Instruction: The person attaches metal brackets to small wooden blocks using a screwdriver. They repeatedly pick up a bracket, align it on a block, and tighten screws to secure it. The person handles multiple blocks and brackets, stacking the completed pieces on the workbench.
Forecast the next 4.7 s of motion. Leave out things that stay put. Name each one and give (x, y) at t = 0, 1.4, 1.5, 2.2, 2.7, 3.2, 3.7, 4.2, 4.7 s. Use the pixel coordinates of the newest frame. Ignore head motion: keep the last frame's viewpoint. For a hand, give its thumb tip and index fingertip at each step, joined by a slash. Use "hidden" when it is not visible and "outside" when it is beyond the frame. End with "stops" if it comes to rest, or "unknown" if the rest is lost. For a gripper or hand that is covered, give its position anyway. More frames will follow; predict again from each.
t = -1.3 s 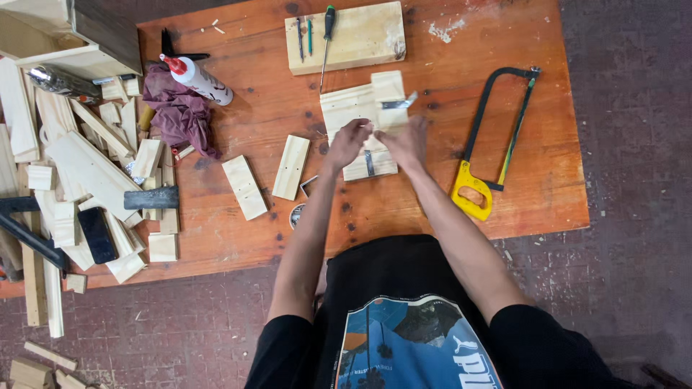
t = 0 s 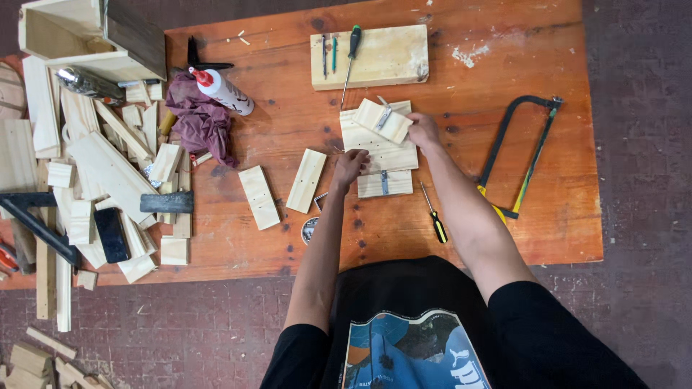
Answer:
small drilled wooden block: (306, 180) (309, 165) (333, 175) (390, 216) (383, 218) stops
metal L-bracket: (318, 200) (318, 200) (318, 200) (318, 200) (318, 200) (314, 197) (385, 220) stops
left hand: (368, 152)/(368, 153) (319, 181)/(299, 164) (340, 193)/(321, 176) (384, 228)/(383, 204) (320, 205)/(308, 206) (313, 205)/(312, 210) (387, 220)/(383, 226) (380, 226)/(373, 229) (382, 225)/(374, 228)
right hand: (409, 126)/(404, 114) (380, 205)/(379, 201) (380, 206)/(385, 194) (398, 231)/(400, 206) (383, 225)/(386, 216) (384, 222)/(384, 217) (384, 212)/(387, 203) stops

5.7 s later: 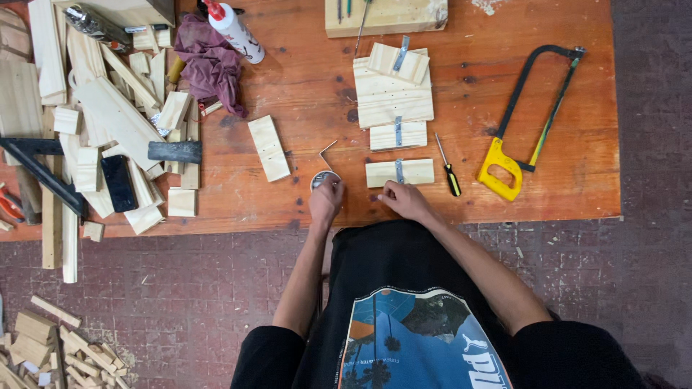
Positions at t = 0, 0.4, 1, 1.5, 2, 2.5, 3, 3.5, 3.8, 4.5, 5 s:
yellow and black screwdriver: (448, 166) (448, 166) (448, 166) (448, 166) (453, 165) (458, 165) (440, 167) (425, 171) hidden hidden hidden
small metal screw: hidden hidden (372, 185) (398, 178) hidden hidden hidden hidden hidden hidden hidden
left hand: (344, 186)/(341, 184) (331, 189)/(327, 188) (370, 187)/(369, 182) (400, 180)/(399, 176) (402, 181)/(400, 177) (402, 183)/(401, 178) (401, 183)/(400, 180) (401, 184)/(400, 180) (401, 183)/(400, 179) (408, 180)/(402, 174) (405, 181)/(404, 166)
right hand: (380, 197)/(387, 196) (371, 199)/(376, 198) (374, 188)/(373, 182) (401, 182)/(400, 176) (447, 173)/(453, 166) (455, 171)/(464, 167) (456, 180)/(446, 168) (431, 177)/(428, 175) (422, 179)/(415, 171) (397, 171)/(410, 160) (400, 170)/(406, 176)

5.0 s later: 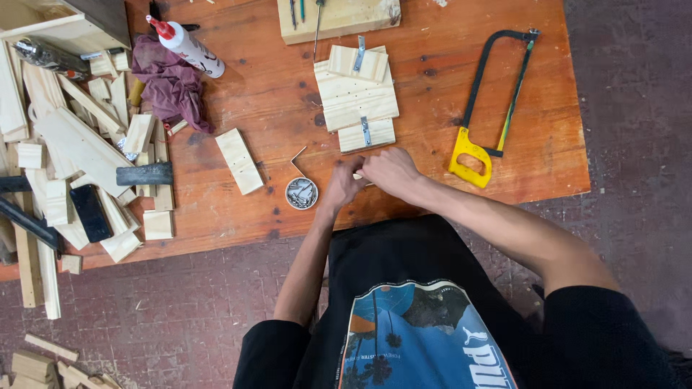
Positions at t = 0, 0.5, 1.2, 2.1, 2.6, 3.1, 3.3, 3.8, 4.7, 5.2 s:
small drilled wooden block: (364, 173) (363, 175) (363, 173) (371, 169) (372, 171) (378, 177) stops
metal L-bracket: hidden hidden hidden hidden (374, 166) (378, 177) stops
yellow and black screwdriver: hidden hidden hidden hidden hidden (395, 190) (395, 187) (395, 187) (395, 190) (413, 193)
left hand: (374, 180)/(371, 166) (373, 181)/(368, 168) (374, 187)/(370, 171) (367, 186)/(369, 175) (360, 189)/(356, 162) (377, 182)/(363, 172) (379, 183)/(367, 173) stops
right hand: (365, 171)/(372, 176) (369, 169)/(370, 171) (367, 178)/(371, 183) (372, 173)/(372, 172) (379, 182)/(382, 185) (411, 188)/(410, 187) (412, 187)/(411, 188) (412, 191)/(410, 186) (407, 194)/(408, 197) (410, 186)/(410, 204)

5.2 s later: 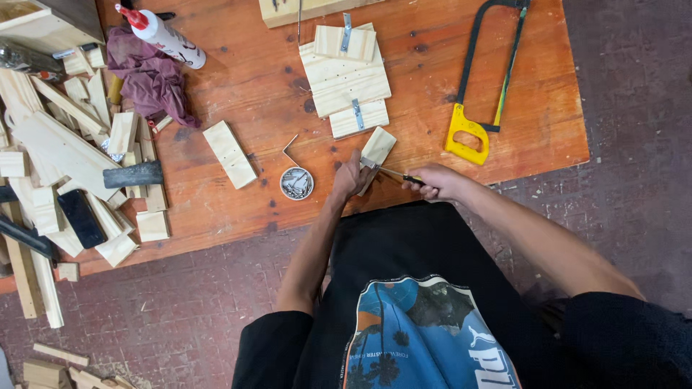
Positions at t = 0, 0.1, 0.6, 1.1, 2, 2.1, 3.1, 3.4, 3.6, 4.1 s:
yellow and black screwdriver: (407, 177) (401, 179) (385, 175) (405, 177) (402, 182) (397, 175) (396, 168) (391, 166) (400, 168) (388, 172)
left hand: (369, 169)/(360, 163) (369, 168)/(360, 161) (367, 168)/(360, 163) (368, 167)/(360, 161) (368, 162)/(359, 154) stops
right hand: (403, 171)/(405, 189) (396, 172)/(406, 190) (395, 183)/(396, 183) (396, 172)/(405, 184) (397, 170)/(400, 186) (390, 176)/(403, 188) (397, 190)/(403, 156) (399, 168)/(402, 168) (395, 162)/(397, 176) (400, 177)/(401, 176)

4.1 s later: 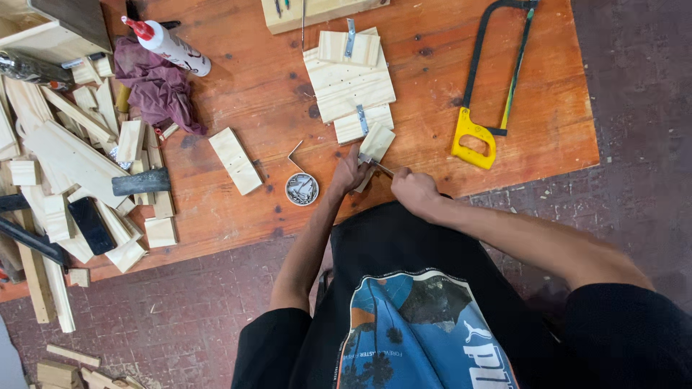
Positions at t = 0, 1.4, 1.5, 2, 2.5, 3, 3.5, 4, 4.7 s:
yellow and black screwdriver: (393, 175) (403, 181) (410, 179) (422, 135) stops
left hand: (373, 162)/(363, 153) (371, 161)/(360, 155) (371, 162)/(359, 154) (372, 166)/(364, 150) (375, 163)/(370, 148) (375, 165)/(372, 148) (375, 164)/(369, 152) (374, 164)/(370, 148) (353, 171)/(347, 156)
right hand: (405, 180)/(406, 179) (401, 173)/(401, 179) (406, 172)/(406, 179) (423, 151)/(427, 136) (397, 164)/(387, 139) (394, 170)/(383, 146) (393, 168)/(383, 145) (392, 169)/(382, 146) (379, 168)/(385, 157)

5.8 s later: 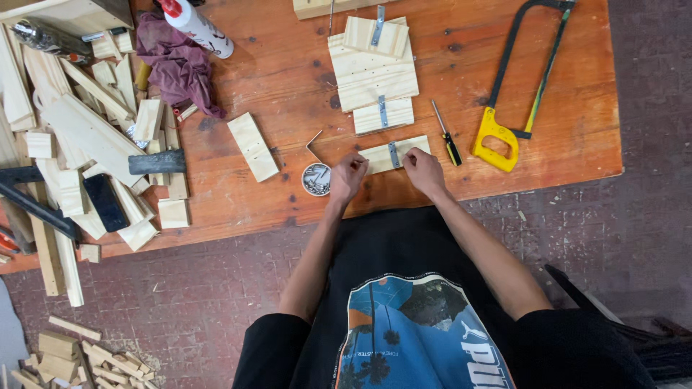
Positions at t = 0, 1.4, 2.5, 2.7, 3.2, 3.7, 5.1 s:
yellow and black screwdriver: (447, 135) (449, 134) (408, 142) (405, 144) hidden hidden hidden
left hand: (365, 165)/(365, 162) (391, 157)/(390, 153) (392, 156)/(390, 151) (392, 156)/(389, 152) (393, 153)/(387, 142) (396, 156)/(392, 141) (394, 164)/(378, 147)
right hand: (402, 158)/(405, 160) (456, 152)/(464, 142) (425, 146)/(414, 135) (418, 148)/(411, 137) (384, 149)/(396, 146) (395, 151)/(392, 148) (413, 151)/(409, 148)

